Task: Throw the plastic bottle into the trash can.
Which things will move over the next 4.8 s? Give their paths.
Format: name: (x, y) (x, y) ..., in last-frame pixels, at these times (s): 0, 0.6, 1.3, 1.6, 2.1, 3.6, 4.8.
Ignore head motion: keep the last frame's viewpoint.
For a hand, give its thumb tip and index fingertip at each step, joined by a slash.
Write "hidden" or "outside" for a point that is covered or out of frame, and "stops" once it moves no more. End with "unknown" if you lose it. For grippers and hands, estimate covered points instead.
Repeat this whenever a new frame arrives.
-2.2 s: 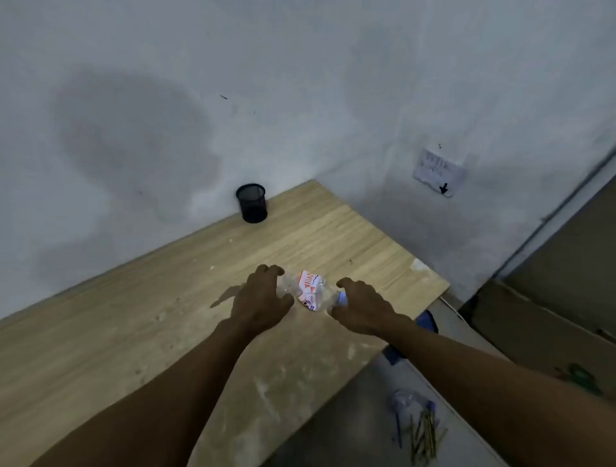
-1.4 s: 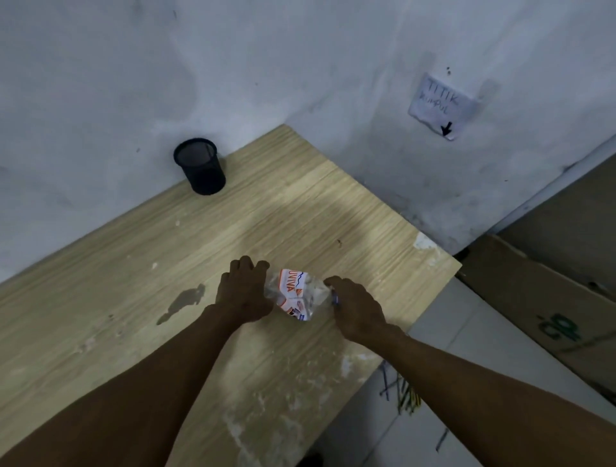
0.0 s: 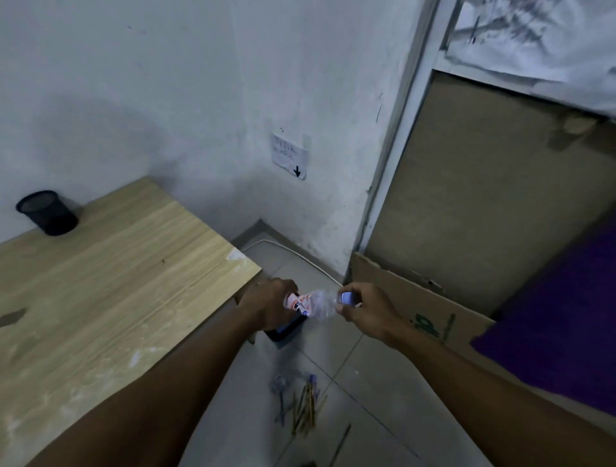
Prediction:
crushed plastic bottle with red and white label: (313, 303) (336, 261) (349, 269) (335, 288) (308, 311) hidden hidden
crushed clear plastic bottle: (292, 382) (292, 382) (292, 382) (292, 382) (292, 382) (292, 382) (290, 369)
blue trash can swing lid: (284, 328) (284, 328) (284, 328) (284, 328) (284, 328) (285, 308) (286, 313)
left hand: (298, 311)/(295, 296) (321, 269)/(319, 260) (336, 280)/(316, 259) (318, 296)/(296, 285) (290, 319)/(281, 312) (289, 334)/(280, 317) (287, 338)/(281, 322)
right hand: (338, 308)/(338, 299) (347, 261)/(356, 252) (360, 269)/(355, 254) (345, 290)/(343, 274) (316, 314)/(313, 301) (289, 324)/(290, 319) (302, 370)/(298, 362)

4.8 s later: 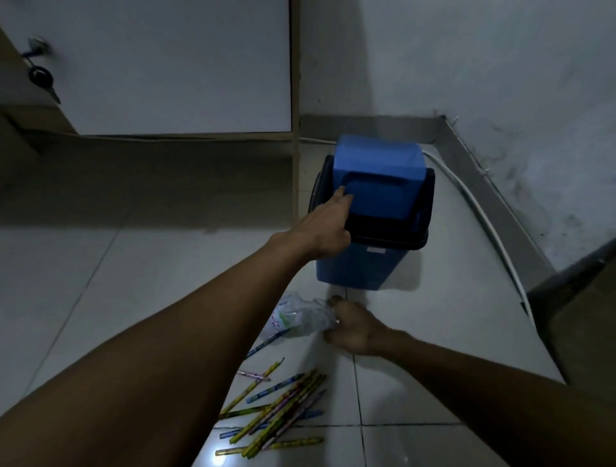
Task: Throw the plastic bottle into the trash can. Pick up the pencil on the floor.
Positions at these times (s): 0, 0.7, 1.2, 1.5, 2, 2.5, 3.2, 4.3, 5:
crushed clear plastic bottle: (301, 316) (412, 222) (387, 205) (361, 217) hidden hidden hidden hidden hidden
blue trash can swing lid: (378, 175) (378, 162) (378, 163) (376, 165) (371, 164) (371, 166) (365, 190) (379, 191) (379, 191)
short pale pink pencil: (253, 376) (253, 376) (253, 376) (253, 376) (253, 376) (253, 376) (253, 376) (253, 376) (261, 326)
left hand: (338, 233)/(352, 200) (342, 225)/(347, 185) (342, 231)/(350, 181) (343, 235)/(351, 180) (341, 240)/(345, 187) (345, 241)/(348, 187) (348, 205)/(340, 174) (240, 362)/(252, 349) (258, 328)/(255, 321)
right hand: (316, 333)/(323, 318) (443, 233)/(440, 197) (392, 224)/(406, 195) (368, 225)/(379, 204) (376, 219)/(374, 208) (380, 218)/(377, 212) (389, 196)/(406, 160) (289, 333)/(287, 320) (302, 342)/(299, 337)

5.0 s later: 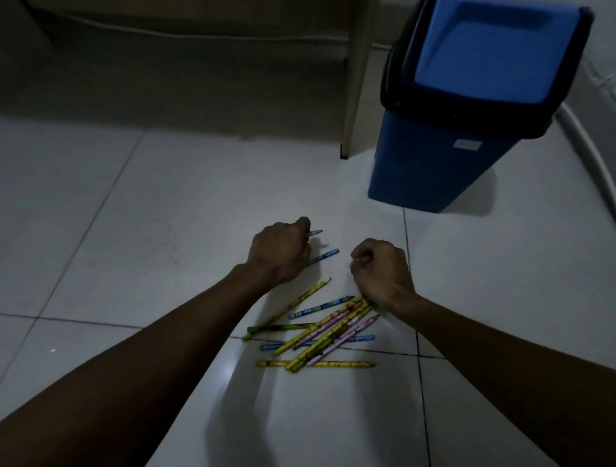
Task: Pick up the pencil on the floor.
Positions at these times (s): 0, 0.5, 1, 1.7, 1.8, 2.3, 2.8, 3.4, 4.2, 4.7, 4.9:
short pale pink pencil: (314, 233) (328, 238) (244, 255) (271, 266) (275, 267) (294, 274) (260, 251) (265, 240) hidden hidden hidden
dark blue patterned pencil: (322, 257) (326, 241) (257, 255) (297, 252) (296, 252) (297, 275) (264, 248) (274, 269) (270, 241) (298, 286) (300, 287)
yellow patterned pencil: (288, 308) (288, 308) (285, 306) (304, 240) (304, 240) (306, 267) (268, 244) (280, 265) (278, 232) hidden hidden
yellow patterned pencil: (310, 330) (310, 330) (310, 330) (310, 330) (310, 330) (310, 330) (310, 329) (307, 278) (291, 245) (308, 305) (312, 306)
short blue pencil: (321, 307) (321, 307) (321, 307) (321, 307) (321, 307) (321, 307) (321, 307) (321, 307) (346, 264) (372, 279) (373, 292)
pink patterned pencil: (322, 327) (322, 327) (322, 327) (322, 327) (322, 327) (322, 327) (322, 327) (322, 327) (322, 327) (322, 327) (337, 331)
olive green patterned pencil: (279, 327) (279, 327) (279, 327) (279, 327) (279, 327) (279, 327) (279, 327) (279, 327) (279, 327) (299, 321) (302, 320)
left hand: (306, 239)/(302, 233) (316, 242)/(309, 238) (268, 258)/(256, 272) (310, 254)/(303, 270) (309, 255)/(301, 272) (305, 282)/(290, 294) (280, 252)/(281, 263) (291, 235)/(302, 244) (304, 239)/(296, 251) (294, 327)/(291, 316) (296, 324)/(289, 313)
right hand: (354, 263)/(351, 257) (353, 272)/(345, 267) (325, 276)/(320, 273) (346, 286)/(343, 282) (342, 293)/(341, 284) (341, 302)/(338, 300) (347, 309)/(339, 304) (323, 282)/(315, 278) (342, 244)/(340, 240) (356, 300)/(356, 294) (361, 311)/(359, 297)

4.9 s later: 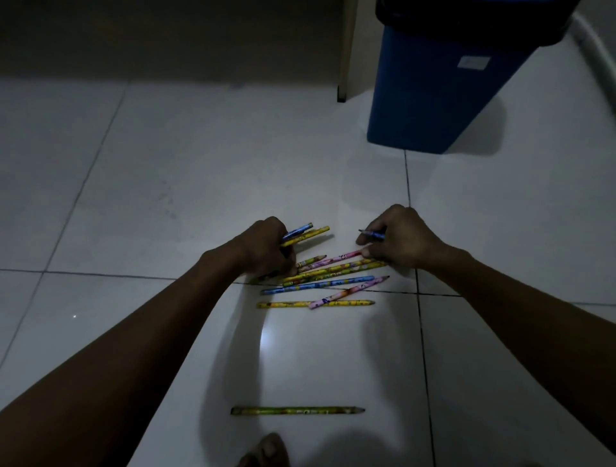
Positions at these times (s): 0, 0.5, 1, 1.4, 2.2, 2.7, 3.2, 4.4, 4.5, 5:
dark blue patterned pencil: (297, 231) (286, 224) (319, 209) (361, 232) hidden hidden hidden hidden hidden hidden
yellow patterned pencil: (305, 236) (297, 227) (336, 213) (389, 237) (401, 237) (347, 195) (361, 232) (304, 173) (294, 180) (288, 190)
short blue pencil: (372, 234) (426, 215) (448, 236) (458, 262) (455, 259) (413, 268) hidden (410, 259) (406, 260) (422, 202)
pink patterned pencil: (332, 260) (359, 221) (423, 237) (486, 291) (483, 309) (462, 346) (466, 346) (444, 316) (433, 315) (428, 281)
olive green patterned pencil: (301, 264) (304, 252) (327, 218) hidden hidden hidden hidden hidden hidden hidden
pair of yellow-green pencils: (334, 272) (334, 272) (334, 272) (358, 270) (371, 241) (335, 214) (352, 243) hidden hidden hidden
pink patterned pencil: (349, 292) (349, 292) (349, 292) (349, 292) (349, 292) (345, 295) (359, 292) (407, 296) (403, 270) (425, 208)
long light blue pencil: (319, 285) (319, 285) (319, 285) (319, 285) (319, 285) (319, 285) (319, 285) (336, 203) (335, 199) (351, 187)
left hand: (295, 268)/(288, 258) (298, 260)/(289, 257) (313, 225)/(312, 228) (364, 269)/(341, 253) (351, 247)/(346, 239) (328, 218)/(330, 227) (352, 272)/(326, 261) (330, 186)/(332, 192) (327, 186)/(326, 191) (330, 184)/(331, 197)
right hand: (360, 254)/(358, 241) (398, 210)/(391, 204) (431, 199)/(427, 209) (437, 225)/(446, 232) (418, 251)/(417, 258) (371, 272)/(384, 291) (388, 271)/(393, 284) (373, 223)/(375, 227) (369, 244)/(370, 229) (387, 193)/(383, 184)

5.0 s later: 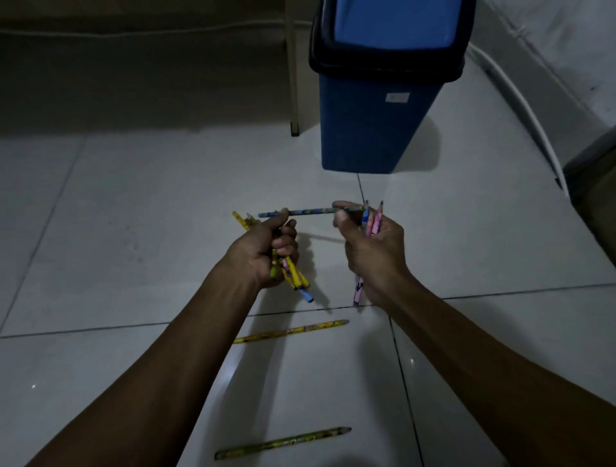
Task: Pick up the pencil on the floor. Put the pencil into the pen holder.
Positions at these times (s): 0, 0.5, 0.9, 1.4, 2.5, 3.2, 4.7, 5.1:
yellow patterned pencil: (243, 222) (312, 241) (340, 305) (284, 249) (279, 215) (281, 86) hidden hidden
long light blue pencil: (310, 212) (392, 261) (387, 301) (321, 345) (377, 263) (340, 186) hidden hidden
yellow patterned pencil: (292, 331) (292, 331) (328, 324) (283, 266) (286, 262) hidden hidden hidden
green patterned pencil: (283, 443) (283, 443) (283, 443) (283, 443) (323, 273) (344, 208) hidden hidden
left hand: (291, 211)/(292, 223) (327, 277)/(312, 283) (323, 327)/(316, 307) (276, 271)/(274, 275) (311, 235)/(313, 243) (333, 118)/(311, 136) unknown
right hand: (342, 213)/(338, 206) (394, 229)/(396, 233) (382, 253)/(385, 261) (321, 386)/(336, 371) (348, 224)/(350, 230) (346, 93)/(355, 129) unknown

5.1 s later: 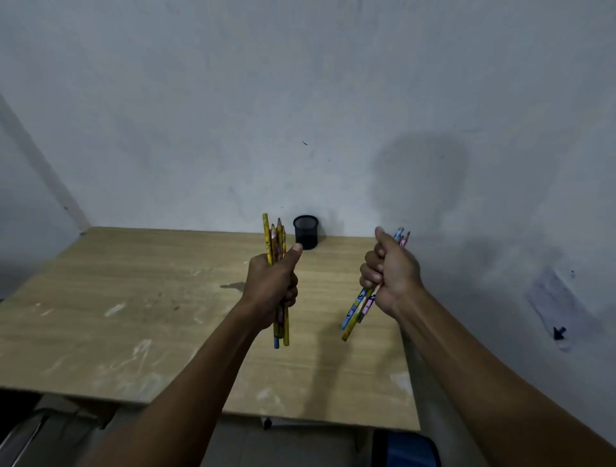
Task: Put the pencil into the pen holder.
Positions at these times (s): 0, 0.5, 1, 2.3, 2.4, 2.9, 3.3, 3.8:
yellow patterned pencil: (269, 243) (266, 176) (275, 182) (294, 205) (297, 204) (296, 211) stops
long light blue pencil: (368, 286) (340, 210) (335, 187) hidden hidden (318, 211) stops
green patterned pencil: (358, 313) (325, 213) (310, 194) (303, 229) (301, 237) (301, 237) (300, 269) (299, 204)
left hand: (301, 246)/(283, 268) (292, 177)/(284, 194) (288, 177)/(290, 190) (307, 206)/(300, 202) (310, 206)/(304, 203) (314, 220)/(300, 221) (315, 221)/(306, 226) (300, 211)/(300, 213)
right hand: (373, 232)/(385, 256) (347, 170)/(348, 190) (326, 175)/(322, 186) (306, 203)/(310, 204) (308, 202)/(310, 204) (315, 220)/(320, 226) (294, 267)/(311, 272) (311, 205)/(310, 209)

